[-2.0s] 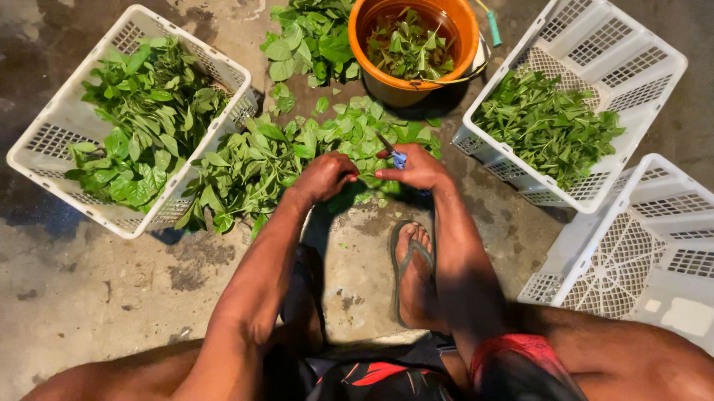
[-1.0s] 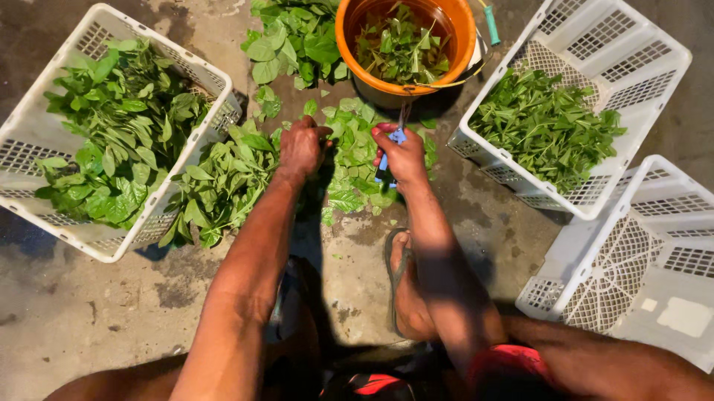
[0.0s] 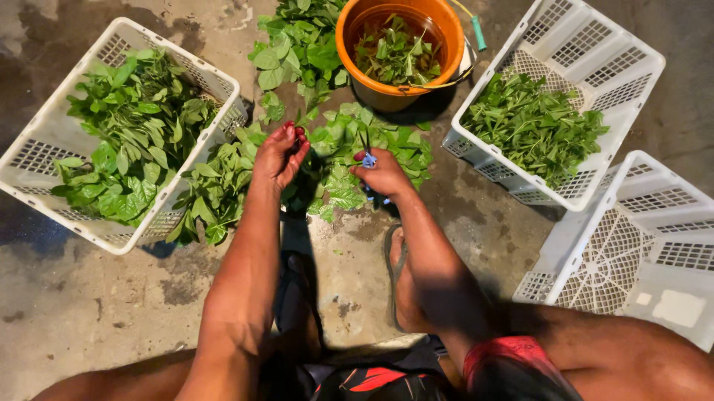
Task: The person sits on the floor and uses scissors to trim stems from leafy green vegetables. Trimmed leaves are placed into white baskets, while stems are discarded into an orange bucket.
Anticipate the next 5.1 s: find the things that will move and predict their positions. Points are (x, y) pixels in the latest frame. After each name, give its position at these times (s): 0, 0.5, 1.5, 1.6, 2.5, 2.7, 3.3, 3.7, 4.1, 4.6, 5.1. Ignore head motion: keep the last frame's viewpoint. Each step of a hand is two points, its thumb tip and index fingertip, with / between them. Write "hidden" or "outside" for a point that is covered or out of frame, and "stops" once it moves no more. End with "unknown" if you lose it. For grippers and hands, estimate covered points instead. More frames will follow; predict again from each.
blue-handled scissors: (368, 160) (363, 150) (387, 140) (394, 139) (396, 147) (400, 144) (414, 103) (389, 140) (390, 147) (382, 149) (382, 152)
leafy green sprig: (322, 136) (340, 132) (358, 122) (359, 123) (363, 143) (363, 145) (378, 94) hidden hidden hidden hidden
leafy green sprig: hidden hidden hidden hidden hidden hidden hidden (334, 157) (341, 143) (344, 150) (358, 137)
left hand: (291, 130)/(293, 126) (314, 134)/(318, 129) (334, 137)/(339, 136) (332, 135)/(337, 134) (334, 143)/(337, 148) (332, 143)/(334, 149) (322, 140)/(323, 135) (335, 162)/(333, 155) (336, 127)/(332, 129) (330, 125)/(331, 126) (354, 148)/(355, 145)
right hand: (352, 170)/(356, 161) (349, 167)/(356, 148) (374, 155)/(380, 140) (382, 151)/(388, 141) (393, 163)/(391, 136) (392, 158)/(392, 142) (391, 100)/(400, 90) (368, 142)/(373, 135) (374, 156)/(373, 139) (364, 155)/(366, 148) (361, 153)/(363, 150)

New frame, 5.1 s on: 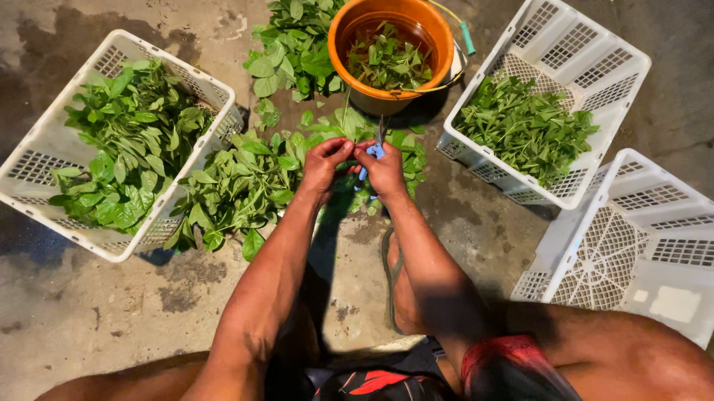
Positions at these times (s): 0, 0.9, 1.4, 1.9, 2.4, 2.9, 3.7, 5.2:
blue-handled scissors: (376, 150) (382, 146) (380, 160) (376, 165) (372, 163) (377, 162) (382, 149) (353, 180)
leafy green sprig: (353, 136) (356, 136) (352, 136) (353, 139) (353, 145) (356, 147) (366, 158) hidden
left hand: (349, 146)/(350, 144) (354, 152)/(353, 144) (343, 143)/(340, 139) (347, 149)/(343, 145) (343, 156)/(340, 150) (343, 168)/(343, 162) (339, 180)/(336, 174) (246, 175)/(245, 174)
right hand: (355, 152)/(358, 149) (364, 147)/(371, 143) (364, 169)/(368, 159) (365, 176)/(373, 170) (360, 181)/(369, 171) (374, 183)/(372, 164) (366, 155)/(369, 156) (342, 190)/(342, 183)

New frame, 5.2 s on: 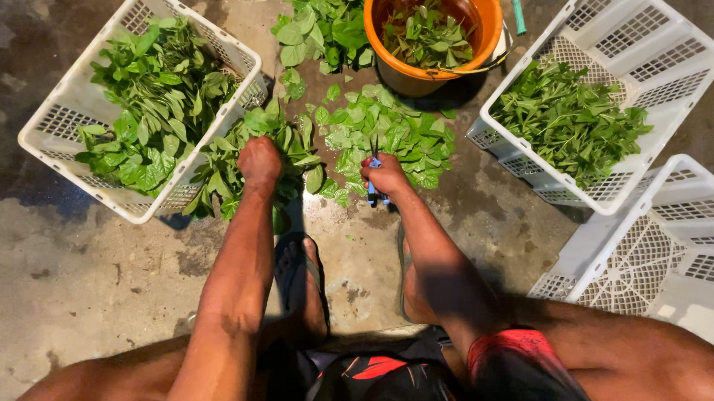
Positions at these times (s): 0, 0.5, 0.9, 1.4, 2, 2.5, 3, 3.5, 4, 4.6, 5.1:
blue-handled scissors: (375, 164) (380, 157) (376, 148) (387, 142) (395, 135) (409, 143) (413, 135) (404, 137) (410, 126) (455, 68) (404, 131)
leafy green sprig: (281, 139) (323, 106) (362, 102) (377, 111) (387, 121) (374, 118) (369, 127) (375, 136) (375, 132) (438, 43) hidden
left hand: (267, 149)/(266, 149) (306, 130)/(305, 127) (343, 123)/(341, 117) (357, 132)/(356, 126) (361, 134)/(363, 130) (350, 130)/(351, 126) (348, 133)/(350, 129) (349, 140)/(352, 138) (342, 147)/(346, 147) (323, 153)/(311, 147) (312, 124)/(308, 124)
right hand: (362, 172)/(363, 166) (373, 166)/(370, 158) (367, 162)/(369, 164) (382, 155)/(388, 154) (389, 152)/(393, 140) (396, 170)/(397, 147) (399, 158)/(404, 146) (398, 163)/(393, 132) (390, 138)/(389, 132) (432, 62)/(442, 50) (386, 134)/(388, 130)

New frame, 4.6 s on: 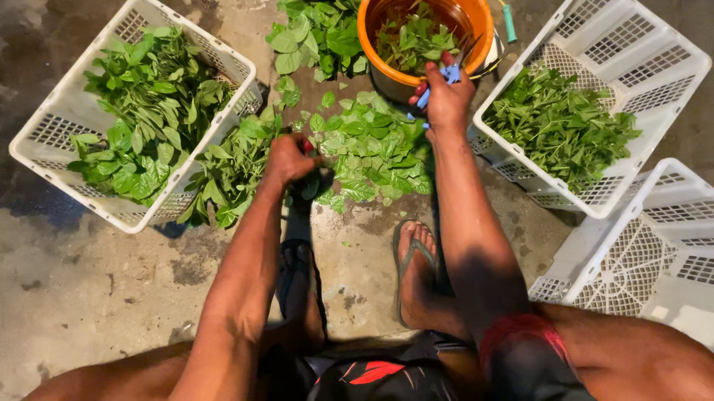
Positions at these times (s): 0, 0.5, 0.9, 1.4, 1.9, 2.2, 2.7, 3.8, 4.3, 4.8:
blue-handled scissors: (450, 75) (400, 137) (368, 158) (366, 145) (385, 142) (381, 142) (372, 149) (376, 152) (396, 129) (425, 96)
leafy green sprig: hidden (335, 138) (336, 110) (345, 122) (347, 127) (350, 136) (353, 147) (359, 135) (367, 135) (420, 70)
left hand: (319, 159)/(306, 153) (308, 131)/(304, 130) (309, 117)/(314, 122) (320, 121)/(325, 123) (318, 130)/(319, 135) (323, 139)/(324, 142) (332, 140)/(332, 142) (338, 138)/(343, 135) (353, 153)/(357, 160) (266, 165)/(261, 161)
right hand: (427, 68)/(436, 56) (382, 140)/(383, 135) (358, 171)/(359, 158) (352, 162)/(350, 144) (383, 161)/(382, 140) (385, 159)/(381, 142) (375, 168)/(368, 140) (360, 166)/(361, 163) (373, 129)/(377, 131) (407, 91)/(408, 89)

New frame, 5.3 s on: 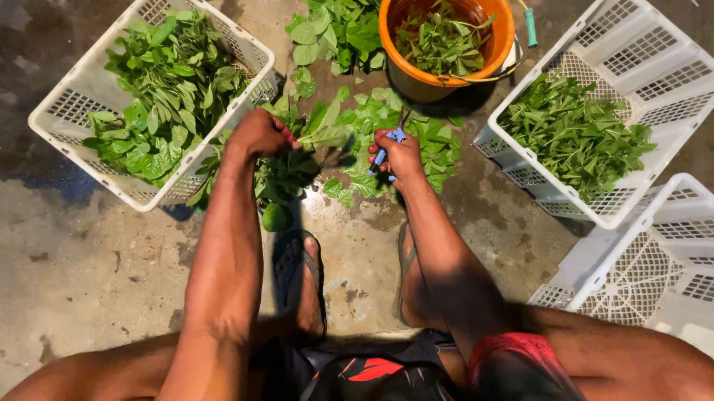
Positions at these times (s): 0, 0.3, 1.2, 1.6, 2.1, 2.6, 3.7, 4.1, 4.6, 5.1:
blue-handled scissors: (396, 136) (383, 145) (378, 151) (388, 145) (392, 140) (393, 143) (401, 155) (409, 123) (429, 106) (408, 131)
leafy green sprig: (324, 129) (328, 87) (359, 119) (361, 115) (365, 113) (380, 128) (378, 165) (390, 127) hidden hidden
left hand: (294, 147)/(289, 141) (318, 123)/(316, 116) (349, 131)/(347, 124) (354, 131)/(347, 126) (358, 138)/(356, 132) (360, 149)/(363, 142) (361, 176)/(366, 171) (343, 153)/(344, 146) (285, 172)/(280, 164) (295, 120)/(298, 121)
right hand: (379, 138)/(377, 134) (369, 155)/(372, 145) (368, 161)/(378, 159) (377, 160)/(384, 156) (383, 159)/(393, 145) (396, 168)/(397, 150) (389, 169)/(399, 167) (389, 129)/(394, 132) (407, 94)/(408, 103) (389, 132)/(386, 133)

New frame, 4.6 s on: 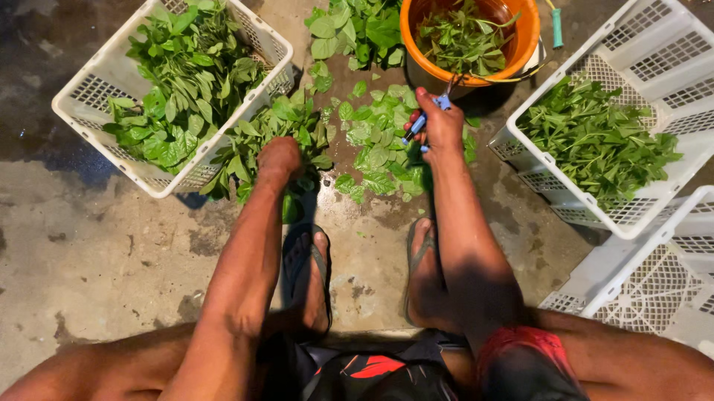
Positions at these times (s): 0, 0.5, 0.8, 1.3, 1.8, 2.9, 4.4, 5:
blue-handled scissors: (441, 102) (418, 128) (400, 143) (425, 132) (427, 138) (431, 128) (424, 131) (404, 148)
leafy green sprig: hidden (336, 89) (354, 71) (405, 86) (406, 85) (400, 94) (396, 126) (396, 136)
left hand: (294, 164)/(290, 156) (306, 112)/(309, 113) (344, 101)/(350, 99) (381, 115)/(388, 120) (382, 116)/(384, 111) (368, 119)/(368, 114) (357, 139)/(356, 138) (363, 148)/(365, 153)
right hand: (419, 89)/(420, 99) (399, 127)/(397, 129) (386, 155)/(390, 145) (408, 139)/(422, 117) (408, 151)/(417, 135) (412, 150)/(419, 129) (430, 155)/(430, 129) (397, 171)/(403, 148)

